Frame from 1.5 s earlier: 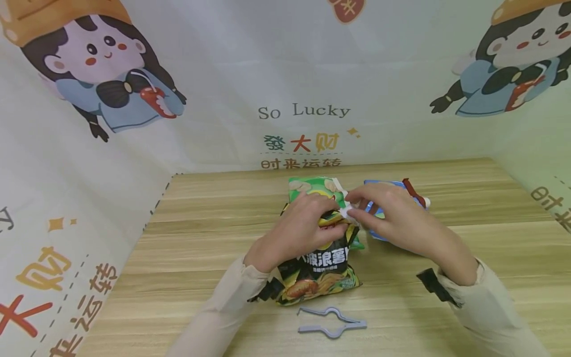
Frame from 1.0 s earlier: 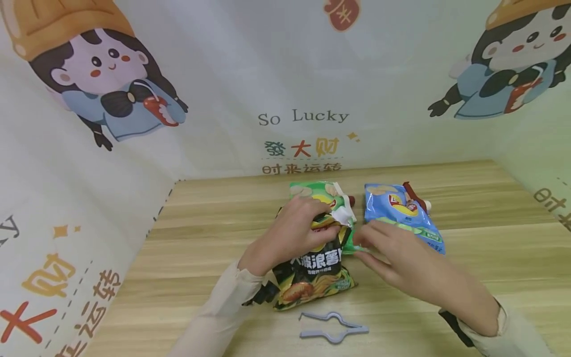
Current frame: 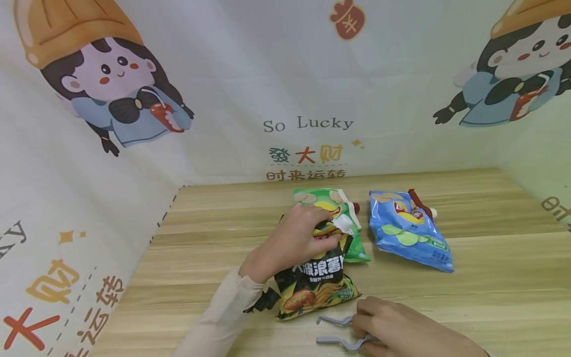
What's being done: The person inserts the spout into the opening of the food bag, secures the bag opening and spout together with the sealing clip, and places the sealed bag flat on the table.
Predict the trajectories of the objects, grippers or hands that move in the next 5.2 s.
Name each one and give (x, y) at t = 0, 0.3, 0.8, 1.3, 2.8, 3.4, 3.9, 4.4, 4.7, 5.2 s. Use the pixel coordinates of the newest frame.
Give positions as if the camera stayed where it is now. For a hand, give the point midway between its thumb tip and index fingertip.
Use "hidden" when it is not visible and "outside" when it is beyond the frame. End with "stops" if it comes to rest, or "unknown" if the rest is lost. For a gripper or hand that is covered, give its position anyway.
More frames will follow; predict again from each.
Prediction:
gray-blue sealing clip: (350, 333) (366, 326) (409, 285) (367, 243) (348, 239) (348, 237) (349, 239) stops
white capped spout: (344, 224) (344, 223) (343, 223) (347, 227) (354, 238) (356, 235) (355, 237) (357, 236) (357, 238) (358, 241)
left hand: (323, 229) (323, 229) (323, 229) (329, 234) (336, 239) (333, 217) (321, 229) (324, 221) (329, 225) (331, 228)
right hand: (344, 333) (361, 328) (399, 286) (366, 258) (337, 233) (338, 234) (335, 237) (337, 236) (337, 236) (343, 235)

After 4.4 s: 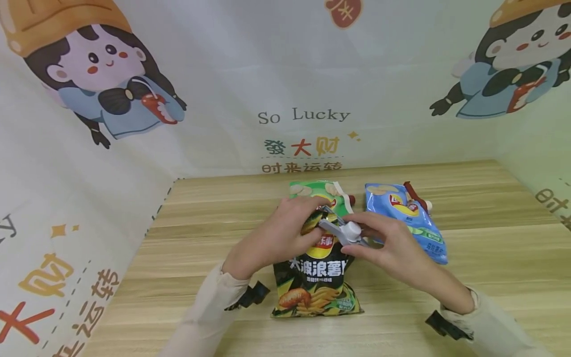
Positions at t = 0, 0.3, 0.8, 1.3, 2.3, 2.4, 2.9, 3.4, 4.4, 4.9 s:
black Lay's chip bag: (315, 265) (315, 265) (316, 271) (315, 273) (313, 276) (313, 276) (313, 279) (314, 280) (318, 273) (320, 275)
white capped spout: (352, 230) (352, 232) (353, 235) (351, 238) (350, 235) (350, 235) (351, 241) (354, 242) (358, 239) (360, 238)
left hand: (319, 215) (324, 218) (326, 222) (325, 225) (326, 225) (327, 225) (326, 226) (328, 229) (319, 222) (330, 223)

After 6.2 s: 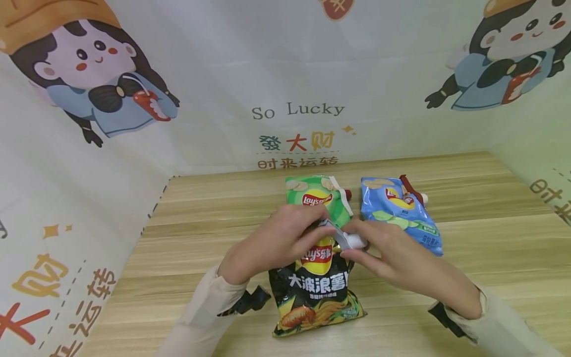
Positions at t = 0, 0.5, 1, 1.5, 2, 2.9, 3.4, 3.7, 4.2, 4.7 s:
black Lay's chip bag: (316, 279) (317, 281) (318, 278) (324, 287) (324, 286) (318, 270) (293, 261) (275, 260) (244, 259) (217, 233)
gray-blue sealing clip: (343, 239) (343, 241) (342, 234) (351, 242) (351, 238) (349, 231) (323, 227) (298, 221) (274, 225) (237, 185)
white capped spout: (354, 241) (354, 243) (353, 237) (361, 245) (362, 241) (362, 232) (334, 226) (309, 220) (283, 222) (242, 178)
left hand: (323, 228) (320, 231) (325, 224) (327, 233) (327, 232) (287, 213) (266, 244) (251, 250) (218, 244) (195, 220)
right hand: (331, 240) (329, 240) (328, 233) (331, 236) (329, 235) (332, 233) (305, 228) (288, 211) (272, 247) (248, 235)

